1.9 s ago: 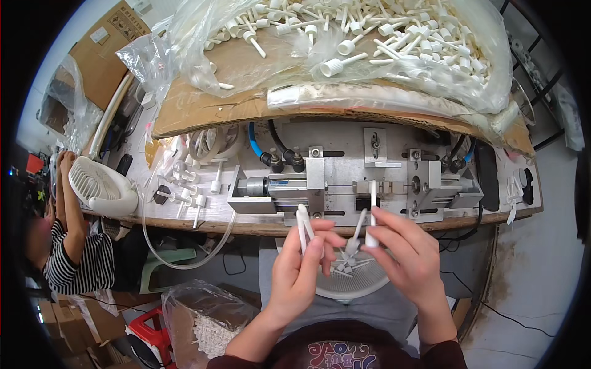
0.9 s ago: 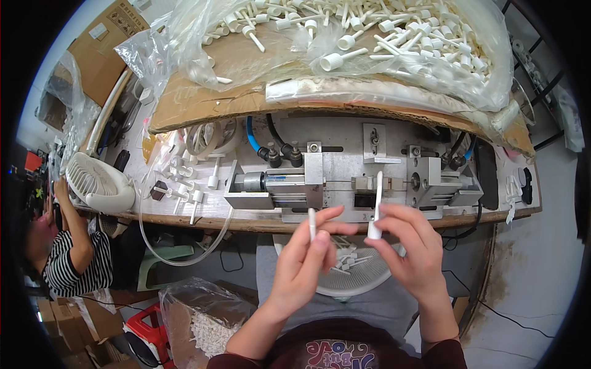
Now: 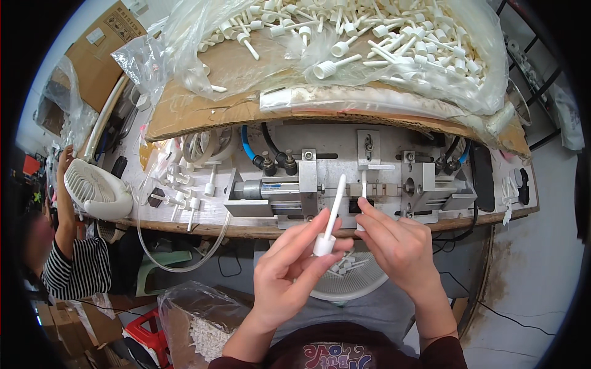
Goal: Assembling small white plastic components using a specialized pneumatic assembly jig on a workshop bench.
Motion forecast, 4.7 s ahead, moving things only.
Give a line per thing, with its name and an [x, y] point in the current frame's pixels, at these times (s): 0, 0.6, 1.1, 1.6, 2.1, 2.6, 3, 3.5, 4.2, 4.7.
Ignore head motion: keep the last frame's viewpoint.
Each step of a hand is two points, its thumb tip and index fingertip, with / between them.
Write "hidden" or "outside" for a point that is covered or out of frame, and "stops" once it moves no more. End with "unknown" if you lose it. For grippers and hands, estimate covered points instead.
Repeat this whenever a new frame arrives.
white plastic stem with cap: [332, 218] [363, 188] [363, 181] hidden hidden hidden hidden hidden hidden hidden
white plastic stem with cap: hidden hidden hidden [422, 146] [362, 250] [352, 245] [363, 201] [363, 194] hidden hidden
white plastic stem with cap: hidden hidden hidden hidden [353, 208] [336, 205] [325, 217] [314, 222] [364, 196] [364, 198]
white plastic stem with cap: hidden hidden hidden hidden [330, 219] [315, 221] [303, 242] [291, 252] [297, 234] [310, 235]
white plastic stem with cap: hidden hidden hidden hidden [325, 229] [313, 230] [303, 252] [287, 250] [294, 246] [302, 247]
left hand: [331, 260]/[326, 212] [354, 238]/[361, 219] [359, 234]/[364, 215] [373, 226]/[342, 143] [352, 231]/[363, 227] [343, 227]/[354, 225] [329, 240]/[342, 233] [327, 246]/[332, 233] [324, 247]/[328, 233] [315, 241]/[339, 237]
right hand: [369, 236]/[366, 220] [400, 66]/[384, 41] [389, 53]/[391, 48] [420, 111]/[407, 107] [364, 256]/[370, 221] [360, 276]/[360, 255] [373, 240]/[371, 219] [366, 246]/[363, 223] [367, 240]/[368, 222] [357, 259]/[355, 236]

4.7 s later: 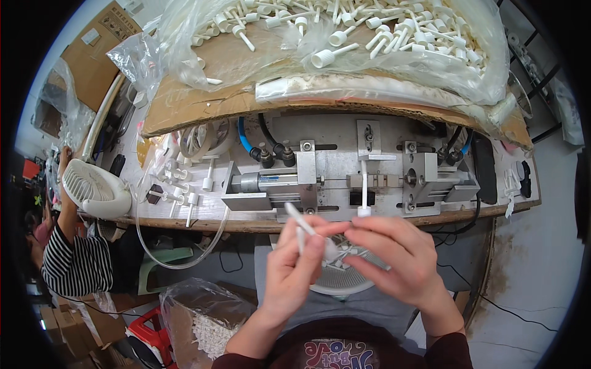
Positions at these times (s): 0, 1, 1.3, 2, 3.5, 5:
white plastic stem with cap: [309, 229] [363, 186] hidden hidden hidden hidden
white plastic stem with cap: [301, 242] [314, 233] [332, 203] [364, 178] hidden hidden
white plastic stem with cap: [332, 55] [332, 55] [332, 55] [392, 148] [363, 206] hidden
white plastic stem with cap: hidden hidden hidden [402, 84] [391, 195] hidden
left hand: [315, 235]/[339, 231] [316, 249]/[312, 223] [340, 244]/[337, 210] [363, 226]/[366, 207] [353, 256]/[361, 239] [444, 148]/[452, 85]
right hand: [358, 253]/[355, 229] [368, 220]/[373, 201] [363, 41]/[344, 19] [407, 132]/[403, 108] [381, 226]/[395, 208] [455, 45]/[438, 28]

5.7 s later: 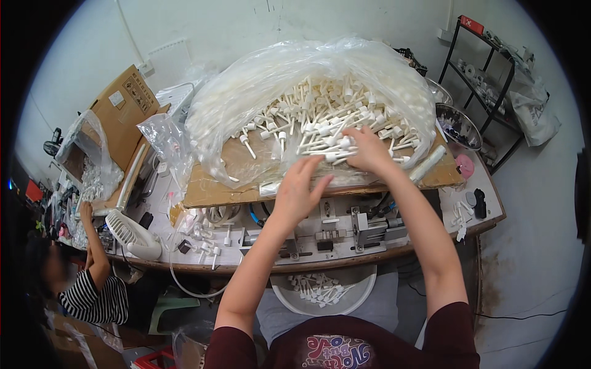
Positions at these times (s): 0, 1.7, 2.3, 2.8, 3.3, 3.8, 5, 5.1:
white plastic stem with cap: hidden [322, 249] [324, 233] [325, 241] hidden hidden hidden hidden
white plastic stem with cap: hidden [370, 237] [365, 249] [333, 262] [325, 234] [325, 234] hidden hidden
white plastic stem with cap: hidden [364, 219] [367, 233] [339, 247] [354, 256] [338, 248] hidden hidden
left hand: [330, 179]/[323, 157] [326, 274]/[326, 256] [328, 264]/[328, 251] [335, 274]/[334, 255] [327, 263]/[329, 249] [326, 266]/[328, 253] [321, 303]/[319, 298] [320, 303]/[318, 298]
right hand: [352, 161]/[344, 134] [360, 245]/[362, 231] [357, 265]/[361, 244] [342, 272]/[338, 254] [344, 276]/[348, 261] [340, 269]/[341, 256] [327, 161]/[313, 147] [328, 161]/[314, 147]

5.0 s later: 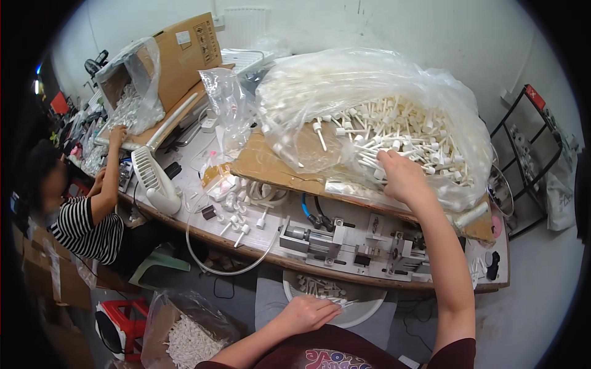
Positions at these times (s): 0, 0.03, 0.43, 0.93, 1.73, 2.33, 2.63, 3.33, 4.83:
left hand: [337, 313]/[336, 309] [336, 313]/[335, 308] [338, 313]/[336, 310] [338, 307]/[335, 302] [327, 312]/[329, 305] [319, 309]/[321, 305] [314, 309]/[315, 305] [303, 294]/[305, 289] [358, 291]/[350, 297]
right hand: [390, 179]/[382, 161] [390, 179]/[382, 161] [394, 184]/[390, 167] [410, 175]/[403, 151] [398, 183]/[406, 173] [376, 156]/[380, 154] [383, 159]/[385, 156] [399, 140]/[399, 140] [375, 298]/[378, 289]

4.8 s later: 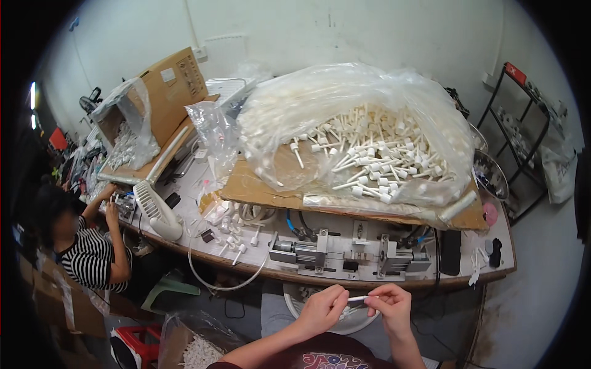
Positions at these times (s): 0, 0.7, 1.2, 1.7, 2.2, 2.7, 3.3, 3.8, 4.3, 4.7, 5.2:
white plastic stem with cap: [356, 299] [347, 305] [377, 298] [354, 265] [348, 260] [346, 256] [354, 251] [349, 290] hidden hidden hidden
white plastic stem with cap: hidden hidden hidden hidden hidden hidden hidden hidden [359, 234] [344, 274] [351, 256]
white plastic stem with cap: hidden hidden hidden hidden hidden hidden hidden hidden [376, 228] [372, 274] [381, 279]
white plastic stem with cap: hidden hidden hidden hidden hidden hidden hidden hidden [388, 215] [382, 267] [389, 274]
left hand: [347, 295]/[342, 302] [348, 296]/[343, 303] [362, 312]/[371, 294] [348, 289]/[352, 276] [337, 289]/[352, 271] [336, 284]/[348, 270] [347, 282]/[352, 271] [350, 308]/[355, 293] [340, 275]/[340, 247] [345, 296]/[347, 279] [345, 283]/[351, 271]
right hand: [367, 301]/[368, 292] [363, 309]/[365, 305] [392, 288]/[395, 284] [371, 299]/[371, 290] [363, 302]/[362, 295] [357, 298]/[356, 292] [384, 193]/[380, 185] [377, 185]/[379, 179] [374, 223]/[369, 223] [372, 269]/[367, 268] [378, 276]/[377, 273]

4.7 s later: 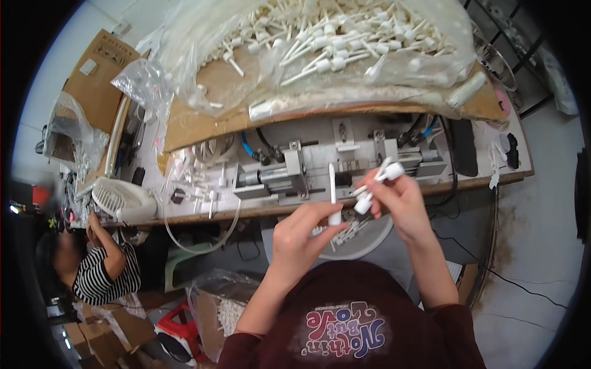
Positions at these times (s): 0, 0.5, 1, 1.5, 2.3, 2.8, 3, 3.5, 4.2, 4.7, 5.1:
white plastic stem with cap: [333, 196] [340, 167] [341, 163] hidden hidden hidden hidden hidden hidden hidden hidden
white plastic stem with cap: [371, 188] [384, 195] [390, 205] [358, 198] [339, 166] hidden hidden hidden hidden hidden hidden
white plastic stem with cap: [382, 178] [394, 188] [397, 197] [373, 192] [384, 204] [346, 192] [341, 167] [340, 174] hidden hidden hidden
white plastic stem with cap: hidden hidden hidden [378, 196] [388, 214] [382, 207] [385, 207] [383, 204] [344, 165] [342, 162] hidden
white plastic stem with cap: hidden hidden hidden hidden hidden hidden hidden hidden hidden [330, 63] [355, 176]
left hand: [343, 225]/[338, 203] [341, 203]/[344, 187] [348, 209]/[348, 187] [357, 225]/[356, 203] [344, 208]/[349, 191] [350, 222]/[353, 203] [345, 206]/[347, 190] [357, 221]/[357, 201] [344, 202]/[345, 188] [347, 200]/[347, 184] [351, 207]/[351, 183]
right hand: [369, 182]/[363, 181] [380, 191]/[378, 186] [380, 199]/[384, 187] [377, 197]/[370, 182] [389, 194]/[377, 199] [381, 193]/[369, 189] [386, 203]/[377, 191] [380, 197]/[378, 198] [330, 61]/[317, 55] [333, 51]/[330, 47] [376, 145]/[361, 145]

